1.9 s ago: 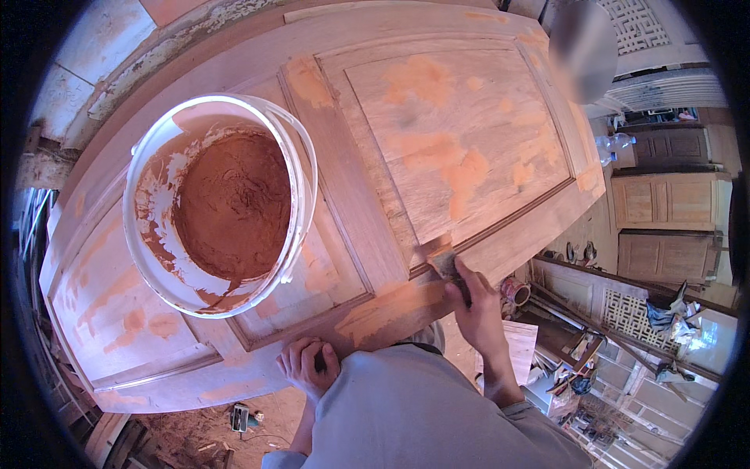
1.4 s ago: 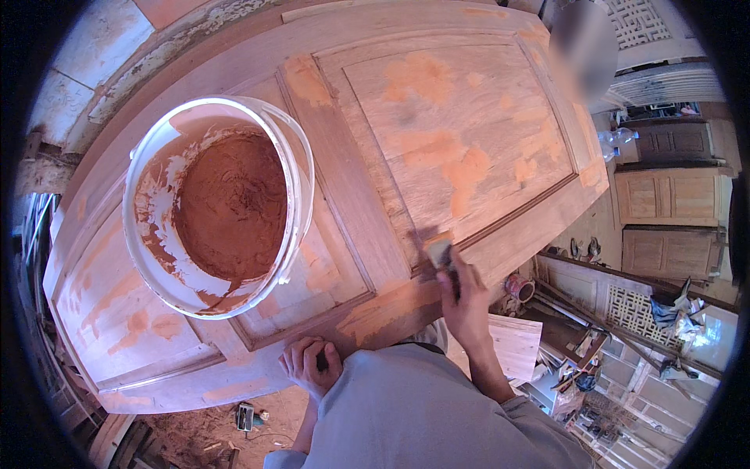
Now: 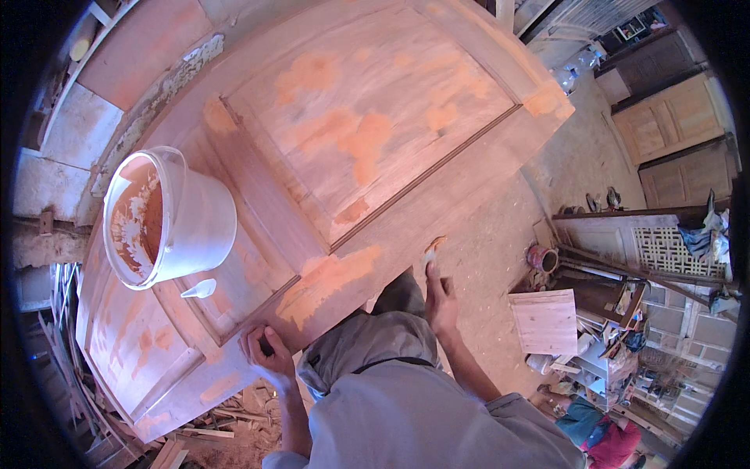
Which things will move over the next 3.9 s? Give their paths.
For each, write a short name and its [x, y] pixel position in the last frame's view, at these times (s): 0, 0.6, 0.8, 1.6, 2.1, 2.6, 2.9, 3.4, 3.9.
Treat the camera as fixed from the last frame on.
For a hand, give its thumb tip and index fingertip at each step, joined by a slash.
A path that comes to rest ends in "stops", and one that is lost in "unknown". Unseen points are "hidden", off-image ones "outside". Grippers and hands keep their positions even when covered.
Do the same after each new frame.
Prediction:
metal putty knife with dark handle: [431, 259] [438, 256] [433, 251] [478, 218] [431, 257] [254, 175] [153, 201] [205, 114] [402, 148]
left hand: [267, 329]/[266, 332] [264, 328]/[262, 330] [263, 330]/[261, 331] [264, 329]/[261, 330] [238, 359]/[241, 356] [220, 363]/[219, 361] [222, 362]/[223, 362] [220, 370]/[229, 369] [219, 381]/[227, 384]
right hand: [431, 287]/[432, 264] [447, 257]/[433, 267] [440, 248]/[425, 254] [489, 210]/[491, 215] [429, 250]/[434, 240] [284, 176]/[262, 156] [198, 188]/[160, 188] [243, 123]/[207, 107] [414, 163]/[412, 140]

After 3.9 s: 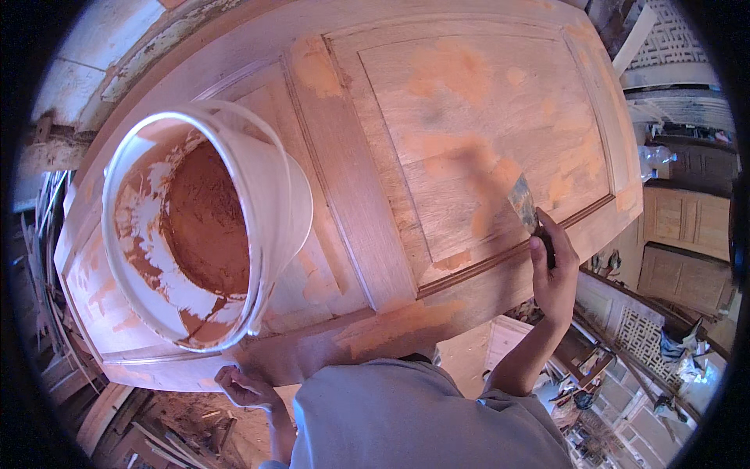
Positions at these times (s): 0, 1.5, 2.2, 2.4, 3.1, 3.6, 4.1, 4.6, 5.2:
metal putty knife with dark handle: [530, 215] [461, 152] [219, 267] [250, 272] [181, 272] [167, 177] [160, 176] [194, 234] [169, 209]
left hand: [230, 374]/[236, 373] [230, 374]/[242, 373] [228, 364]/[238, 361] [223, 363]/[233, 359] [237, 355]/[245, 354] [239, 353]/[247, 354] [243, 357]/[252, 357] [255, 361]/[263, 365] [254, 367]/[264, 369]
right hand: [536, 238]/[542, 212] [474, 199]/[472, 141] [283, 295]/[233, 250] [305, 305]/[272, 261] [257, 305]/[212, 259] [193, 173]/[201, 156] [169, 162]/[183, 149] [226, 258]/[229, 230] [178, 192]/[196, 181]

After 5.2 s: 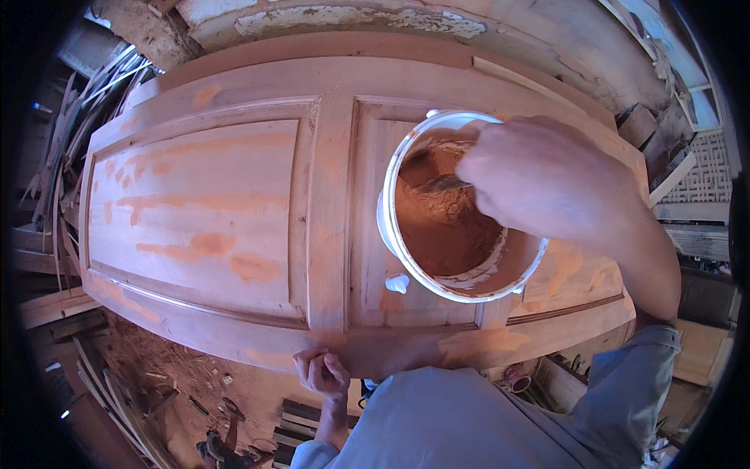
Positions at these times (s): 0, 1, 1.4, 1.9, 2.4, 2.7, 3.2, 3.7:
metal putty knife with dark handle: [449, 183] [427, 174] [465, 162] [456, 167] [473, 195] [473, 193] [472, 189] [472, 184]
right hand: [495, 183]/[502, 185] [470, 173]/[471, 173] [503, 158]/[500, 157] [505, 161]/[505, 164] [519, 184]/[524, 193] [475, 163]/[482, 167] [470, 164]/[476, 157] [498, 180]/[512, 175]

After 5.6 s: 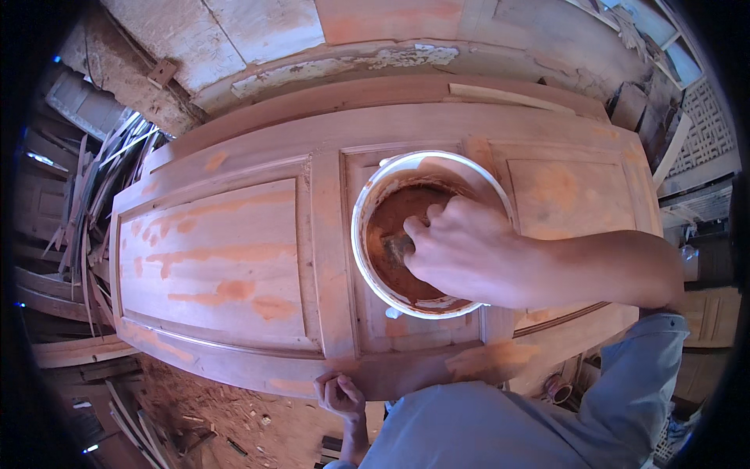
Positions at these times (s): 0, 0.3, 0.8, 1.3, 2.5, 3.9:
metal putty knife with dark handle: [401, 246] [471, 241] [437, 229] [449, 234] [608, 332] [601, 342]
left hand: [340, 375]/[344, 381] [341, 375]/[345, 381] [342, 374]/[346, 380] [343, 373]/[347, 380] [327, 368]/[329, 373] [326, 364]/[313, 360]
right hand: [454, 260]/[456, 253] [517, 263]/[517, 257] [471, 219]/[470, 222] [489, 244]/[480, 224] [596, 340]/[611, 313] [606, 338]/[604, 338]

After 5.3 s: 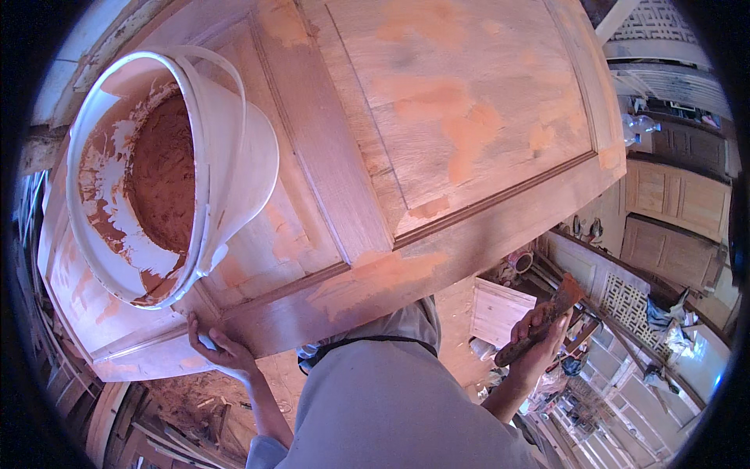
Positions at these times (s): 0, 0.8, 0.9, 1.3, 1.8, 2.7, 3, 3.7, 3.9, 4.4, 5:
metal putty knife with dark handle: [546, 319] [554, 298] [557, 274] [571, 201] [412, 146] [418, 157] [438, 91] [414, 143] [440, 143] [419, 112] [420, 140]
left hand: [208, 330]/[192, 320] [208, 327]/[199, 317] [207, 333]/[199, 324] [232, 333]/[222, 327] [259, 305]/[251, 299] stops
right hand: [568, 316]/[556, 301] [578, 295]/[557, 284] [579, 272]/[560, 256] [585, 200]/[562, 176] [433, 159]/[403, 137] [443, 157]/[407, 154] [456, 103]/[427, 95] [439, 152]/[410, 134] [458, 151]/[428, 138] [441, 110]/[422, 103] [444, 136]/[423, 133]

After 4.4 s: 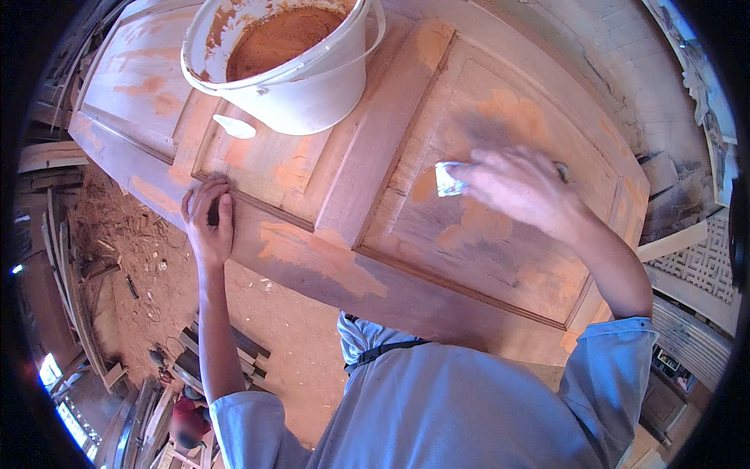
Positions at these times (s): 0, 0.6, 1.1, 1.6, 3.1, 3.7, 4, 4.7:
metal putty knife with dark handle: [459, 178] [443, 195] [517, 167] [564, 202] [486, 42] [494, 44] [492, 45] [506, 54]
right hand: [476, 189]/[467, 175] [462, 206]/[449, 192] [528, 179]/[514, 157] [560, 208]/[559, 198] [488, 28]/[506, 34] [493, 49]/[501, 37] [491, 47]/[500, 38] [506, 58]/[521, 47]

